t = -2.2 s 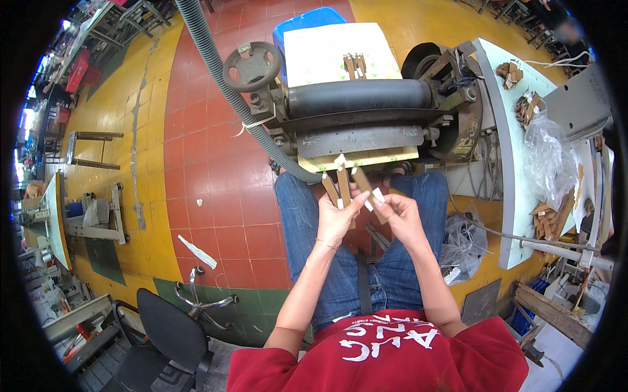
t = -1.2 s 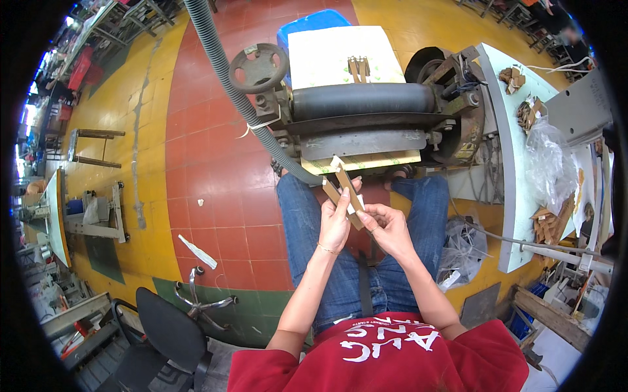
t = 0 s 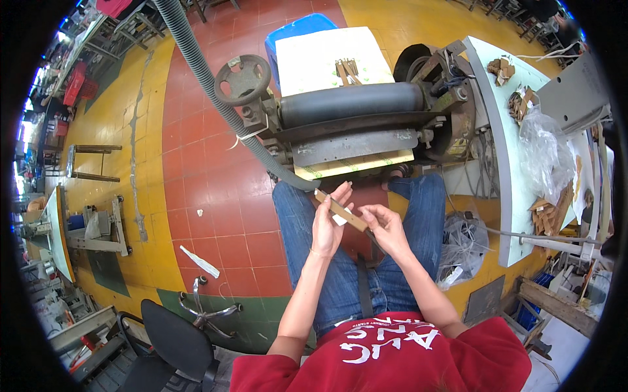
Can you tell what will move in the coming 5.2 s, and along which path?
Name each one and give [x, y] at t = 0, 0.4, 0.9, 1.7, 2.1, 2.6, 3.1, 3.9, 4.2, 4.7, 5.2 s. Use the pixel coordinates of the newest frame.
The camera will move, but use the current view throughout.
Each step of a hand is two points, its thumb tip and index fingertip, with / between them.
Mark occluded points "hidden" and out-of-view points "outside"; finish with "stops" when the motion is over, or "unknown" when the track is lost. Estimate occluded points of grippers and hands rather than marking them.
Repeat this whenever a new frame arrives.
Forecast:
brown strip with white tab: [341, 211] [343, 207] [345, 206] [356, 213] [356, 211] [355, 209] [367, 157] [370, 141] hidden hidden hidden
bunch of brown strips: [347, 72] [347, 72] [347, 72] [347, 72] [347, 72] [347, 72] [347, 72] [347, 72] [347, 72] [347, 72] [355, 86]
left hand: [324, 194]/[344, 183] [333, 194]/[351, 182] [334, 197]/[353, 183] [350, 201]/[366, 194] [352, 202]/[368, 198] [348, 197]/[368, 196] [344, 186]/[353, 182] [336, 210]/[342, 206] stops
right hand: [363, 215]/[361, 213] [362, 218]/[358, 212] [363, 214]/[358, 215] [372, 214]/[372, 212] [371, 217]/[370, 212] [370, 219]/[370, 212] [374, 167]/[369, 172] [401, 145]/[372, 160] [386, 193]/[369, 199] [353, 58]/[364, 47] [339, 78]/[364, 60]

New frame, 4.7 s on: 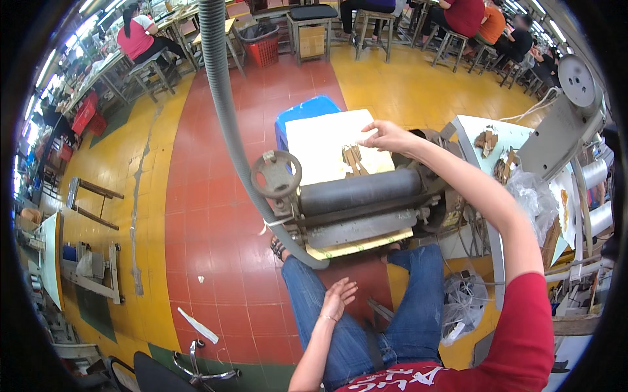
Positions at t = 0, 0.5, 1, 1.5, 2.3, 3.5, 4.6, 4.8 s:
bunch of brown strips: [353, 160] [357, 168] [358, 170] [353, 158] [383, 333] [401, 350] [401, 363] [397, 364]
left hand: [341, 281]/[347, 279] [338, 283]/[345, 281] [338, 285]/[345, 281] [338, 284]/[345, 280] [388, 324]/[389, 300] [394, 329]/[406, 315] [411, 365]/[409, 343] [406, 364]/[406, 345]
right hand: [361, 149]/[368, 136] [343, 162]/[364, 142] [341, 165]/[352, 157] [337, 146]/[345, 141] [363, 318]/[375, 298] [406, 331]/[403, 314] [405, 360]/[396, 339] [399, 358]/[395, 341]

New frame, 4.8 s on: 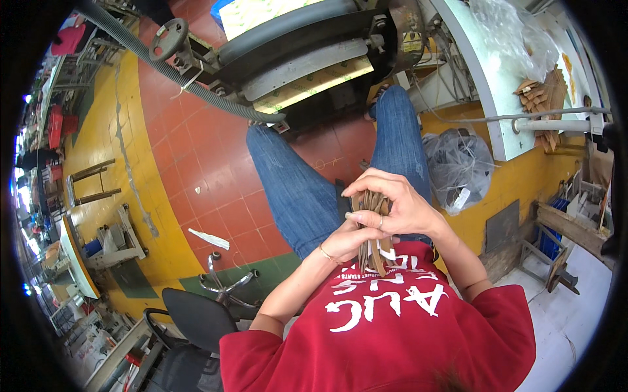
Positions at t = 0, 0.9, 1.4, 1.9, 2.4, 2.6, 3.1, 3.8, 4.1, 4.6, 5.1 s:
bunch of brown strips: [372, 227] [328, 163] [340, 179] [343, 183] [315, 190] [324, 188] [332, 188] [335, 198] [310, 194] [338, 196] [341, 194]
small white paper slips: hidden hidden [385, 153] [374, 158] [394, 178] [385, 172] [375, 165] [371, 177] [395, 168] [377, 168] [377, 166]
left hand: [384, 228]/[385, 203] [307, 142]/[319, 136] [325, 156]/[355, 148] [336, 165]/[354, 163] [289, 160]/[304, 171] [304, 159]/[318, 170] [318, 166]/[334, 175] [316, 178]/[333, 187] [278, 167]/[294, 181] [317, 167]/[335, 177] [313, 166]/[334, 168]
right hand: [360, 215]/[353, 191] [364, 203]/[357, 195] [391, 158]/[381, 161] [371, 174]/[373, 170] [401, 170]/[398, 172] [392, 166]/[395, 154] [379, 183]/[370, 184] [368, 196]/[362, 197] [397, 166]/[393, 169] [369, 177]/[370, 169] [374, 177]/[372, 164]

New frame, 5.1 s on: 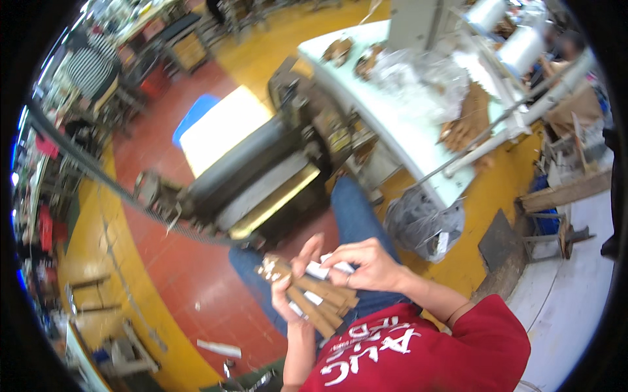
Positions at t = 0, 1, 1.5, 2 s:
bunch of brown strips: [310, 294] [289, 282] [289, 280] [293, 283]
left hand: [283, 279]/[299, 276] [257, 270]/[278, 248] [264, 266]/[280, 249] [267, 270]/[282, 252]
right hand: [332, 275]/[327, 265] [429, 89]/[446, 76] [323, 277]/[324, 256] [320, 283]/[320, 266]

